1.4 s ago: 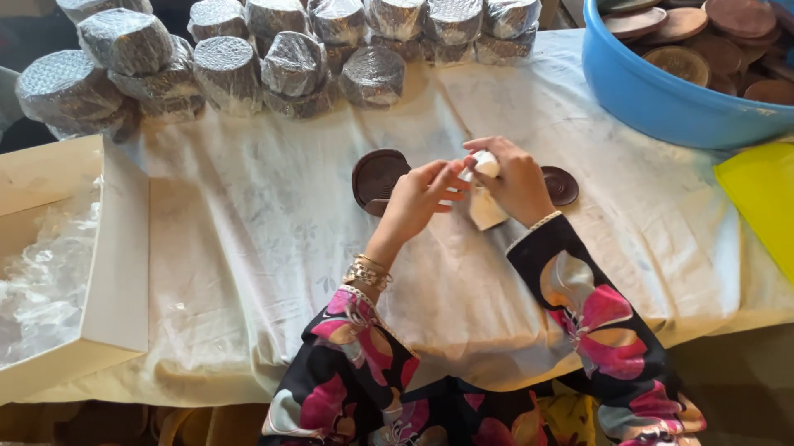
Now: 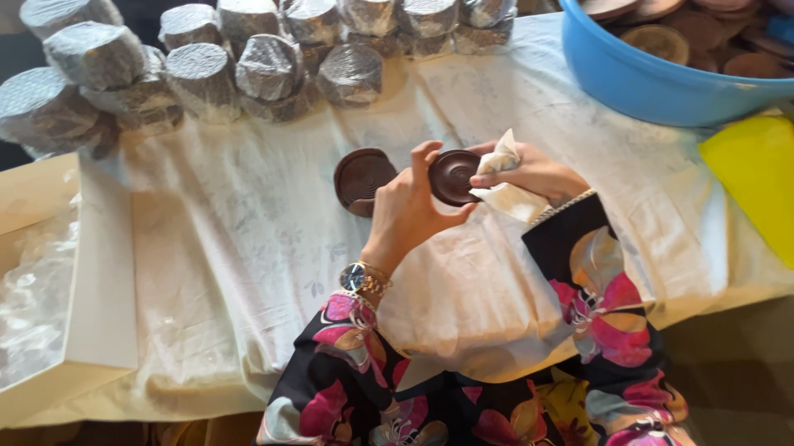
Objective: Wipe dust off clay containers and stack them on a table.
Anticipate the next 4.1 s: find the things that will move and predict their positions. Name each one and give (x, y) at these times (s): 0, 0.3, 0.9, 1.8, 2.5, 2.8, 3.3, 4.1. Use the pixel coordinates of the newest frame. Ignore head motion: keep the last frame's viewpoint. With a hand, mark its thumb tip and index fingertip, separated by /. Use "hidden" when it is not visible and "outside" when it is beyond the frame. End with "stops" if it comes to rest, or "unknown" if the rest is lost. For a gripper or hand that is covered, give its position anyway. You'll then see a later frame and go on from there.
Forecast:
white wiping cloth: (505, 183) (551, 137) (511, 154) (549, 100) (556, 113) (556, 113) (556, 113) (557, 106)
flat brown clay disc: (457, 177) (516, 126) (716, 36) stops
round brown clay container with ridged discs: (365, 181) (365, 181) (378, 181) (418, 185) (424, 170) (425, 183) (434, 192) (420, 190)
left hand: (476, 205)/(438, 142) (472, 186)/(433, 134) (420, 209)/(358, 131) (390, 163)/(371, 139) (395, 165)/(381, 148) (393, 160)/(382, 150) (402, 164)/(397, 165) (387, 155)/(374, 140)
right hand: (475, 183)/(473, 171) (542, 121)/(549, 103) (502, 123)/(513, 105) (509, 124)/(581, 88) (439, 199)/(440, 138) (461, 154)/(469, 118) (437, 200)/(436, 147) (493, 133)/(520, 109)

